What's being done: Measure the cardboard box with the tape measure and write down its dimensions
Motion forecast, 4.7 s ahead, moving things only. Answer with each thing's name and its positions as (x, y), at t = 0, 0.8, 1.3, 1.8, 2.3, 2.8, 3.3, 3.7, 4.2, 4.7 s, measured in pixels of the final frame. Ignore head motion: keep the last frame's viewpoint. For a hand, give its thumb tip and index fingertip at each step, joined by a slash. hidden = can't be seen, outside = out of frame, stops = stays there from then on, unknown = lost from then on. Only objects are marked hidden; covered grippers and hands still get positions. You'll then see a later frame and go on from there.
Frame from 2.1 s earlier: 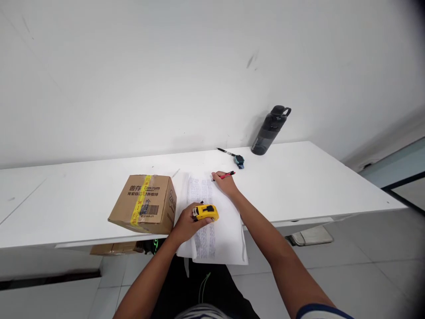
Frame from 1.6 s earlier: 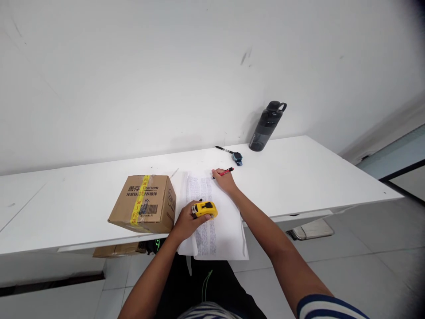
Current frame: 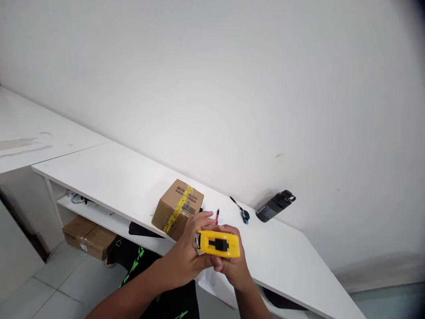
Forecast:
small cardboard box with yellow tape: (177, 208) (177, 208) (177, 208) (177, 208) (177, 208) (177, 208) (182, 207) (173, 214) (166, 213) (170, 217)
yellow tape measure: (218, 244) (219, 246) (212, 211) (221, 209) (200, 183) (200, 184) (212, 178) (210, 185) (165, 188) (171, 195)
left hand: (216, 269)/(213, 232) (186, 219)/(179, 219) (178, 193)/(170, 198) (167, 184)/(164, 189) (187, 220)/(183, 241) (188, 214)/(180, 236) (199, 221)/(188, 208) (178, 238)/(176, 214) (147, 217)/(134, 200) (154, 205)/(151, 192)
right hand: (222, 290)/(215, 227) (216, 251)/(220, 236) (208, 217)/(213, 204) (219, 217)/(221, 205) (205, 181)/(197, 178) (203, 183)/(197, 179) (212, 183)/(213, 174) (206, 191)/(212, 185) (162, 193)/(162, 172) (170, 203)/(167, 187)

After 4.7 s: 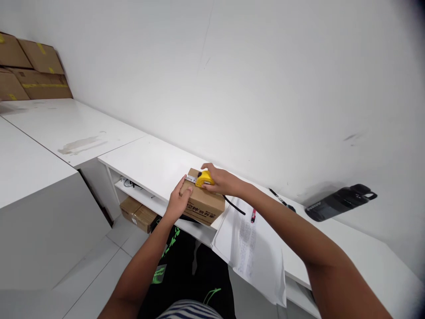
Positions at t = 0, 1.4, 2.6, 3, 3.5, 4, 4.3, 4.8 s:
small cardboard box with yellow tape: (203, 199) (201, 177) stops
yellow tape measure: (205, 179) (232, 220) stops
red and black pen: (253, 215) (253, 215) (285, 211) stops
left hand: (189, 187)/(186, 176) (238, 226)/(234, 223) stops
right hand: (205, 187)/(201, 171) (253, 237)/(249, 203) (272, 201)/(274, 212) (271, 202)/(271, 212) stops

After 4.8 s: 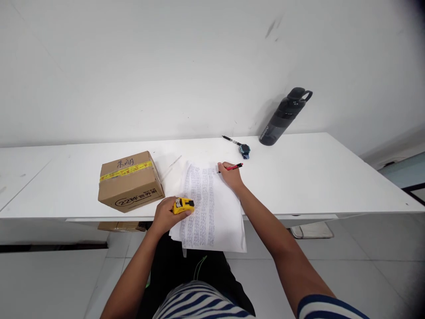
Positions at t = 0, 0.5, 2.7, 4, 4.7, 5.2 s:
small cardboard box with yellow tape: (130, 181) (130, 181) hidden (132, 189) (136, 200) (137, 193)
yellow tape measure: (183, 206) hidden (89, 192) (136, 159) (104, 179) (147, 186)
red and black pen: (231, 167) (232, 168) (167, 212) stops
right hand: (219, 164)/(223, 173) (219, 164)/(223, 173) (98, 202)/(92, 188) (133, 172)/(143, 159) (104, 191)/(112, 175) (146, 197)/(153, 182)

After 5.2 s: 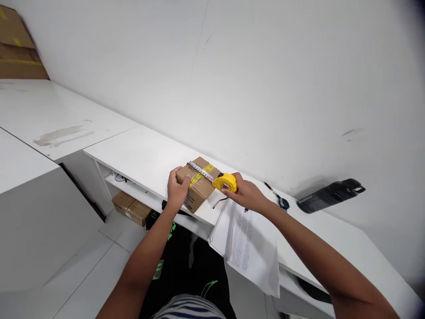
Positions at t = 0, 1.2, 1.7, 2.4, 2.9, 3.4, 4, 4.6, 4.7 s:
small cardboard box with yellow tape: (199, 183) (192, 187) (202, 188) (210, 203) (213, 195) (213, 194) (212, 193) (207, 182) (207, 182)
yellow tape measure: (225, 183) (230, 177) (206, 167) (219, 175) (251, 199) (255, 204) (255, 202) (269, 260) (256, 248)
left hand: (187, 175)/(181, 168) (173, 194)/(166, 183) (200, 184)/(186, 169) (199, 181)/(203, 171) (201, 180)/(204, 170) (201, 179)/(204, 170) (199, 179)/(202, 171) (245, 255)/(244, 230) (258, 253)/(250, 231)
right hand: (222, 190)/(228, 182) (226, 182)/(231, 176) (206, 176)/(210, 165) (218, 185)/(224, 177) (250, 209)/(258, 203) (253, 212)/(257, 203) (251, 210)/(256, 196) (283, 264)/(263, 245) (279, 265)/(251, 238)

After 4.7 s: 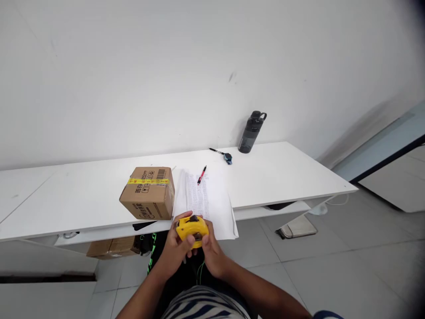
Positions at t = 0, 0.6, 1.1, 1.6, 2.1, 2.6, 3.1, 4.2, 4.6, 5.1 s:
small cardboard box with yellow tape: (149, 193) (149, 193) (149, 193) (149, 193) (149, 193) (149, 193) (149, 193) (149, 193) (149, 193) (155, 204)
yellow tape measure: (193, 230) (193, 203) (188, 205) (190, 205) (189, 204) (190, 203) (190, 204) (186, 221) (147, 209) (128, 179)
red and black pen: (201, 175) (197, 174) (219, 176) (219, 174) (219, 174) (220, 174) (220, 174) (188, 190) (187, 190) (185, 191)
left hand: (189, 237)/(188, 216) (200, 204)/(195, 197) (192, 203)/(188, 198) (193, 203)/(189, 198) (193, 203)/(188, 198) (193, 203)/(188, 198) (193, 203)/(188, 198) (192, 222)/(186, 207) (109, 238)/(124, 192) (125, 198)/(128, 191)
right hand: (208, 234)/(192, 222) (207, 173)/(204, 171) (209, 170)/(209, 179) (208, 174)/(209, 180) (209, 174)/(210, 181) (209, 173)/(210, 181) (210, 173)/(211, 180) (193, 185)/(190, 177) (142, 220)/(147, 196) (118, 185)/(128, 173)

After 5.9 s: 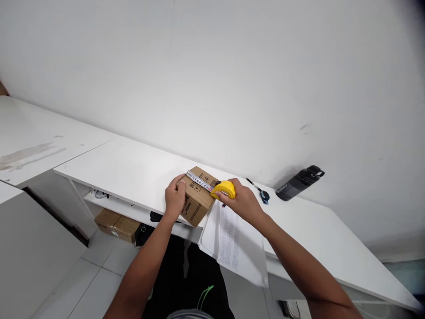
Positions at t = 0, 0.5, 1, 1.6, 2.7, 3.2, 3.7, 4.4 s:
small cardboard box with yellow tape: (198, 195) (198, 195) (197, 191) (196, 203) (197, 197) (189, 199) (184, 206) (190, 209)
yellow tape measure: (224, 191) (230, 196) (223, 167) (195, 170) (233, 199) (228, 185) (200, 193) (182, 183)
left hand: (182, 181)/(185, 175) (182, 180)/(186, 174) (193, 202)/(182, 185) (189, 184)/(183, 178) (188, 184)/(182, 178) (163, 191)/(163, 186) (160, 194)/(162, 189) (176, 198)/(170, 186)
right hand: (216, 192)/(223, 186) (225, 198)/(232, 192) (218, 165)/(225, 163) (190, 170)/(198, 167) (227, 199)/(233, 192) (228, 180)/(227, 179) (195, 192)/(200, 185) (178, 188)/(179, 177)

